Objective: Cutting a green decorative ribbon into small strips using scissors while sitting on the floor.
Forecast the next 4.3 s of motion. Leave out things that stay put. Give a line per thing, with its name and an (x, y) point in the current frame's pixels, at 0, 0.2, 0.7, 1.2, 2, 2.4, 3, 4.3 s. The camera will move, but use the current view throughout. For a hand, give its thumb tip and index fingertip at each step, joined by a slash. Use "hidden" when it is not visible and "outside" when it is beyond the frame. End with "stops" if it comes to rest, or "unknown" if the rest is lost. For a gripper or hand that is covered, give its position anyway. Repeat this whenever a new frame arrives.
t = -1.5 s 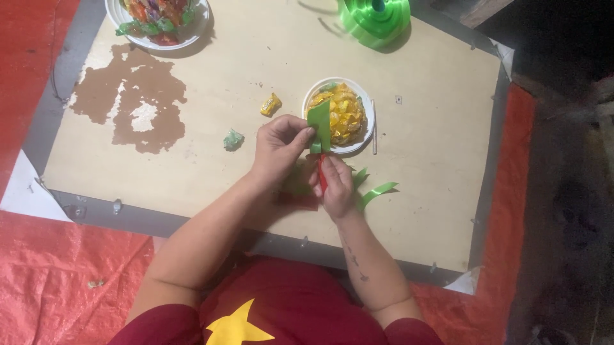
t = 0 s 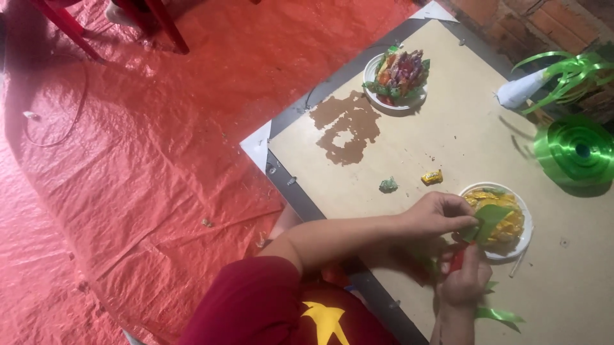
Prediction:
green ribbon piece: (487, 222) (488, 222) (468, 214) (472, 216) (474, 220) (470, 219) (472, 221) (466, 226)
left hand: (475, 223)/(474, 225) (474, 223)/(475, 224) (459, 218)/(456, 222) (462, 222)/(459, 227) (463, 223)/(460, 231) (460, 220)/(459, 225) (462, 225)/(458, 229) (465, 219)/(456, 222)
right hand: (472, 239)/(454, 249) (473, 243)/(454, 261) (466, 245)/(444, 250) (469, 243)/(444, 249) (470, 244)/(444, 250) (468, 244)/(444, 248) (468, 244)/(443, 248) (465, 245)/(442, 236)

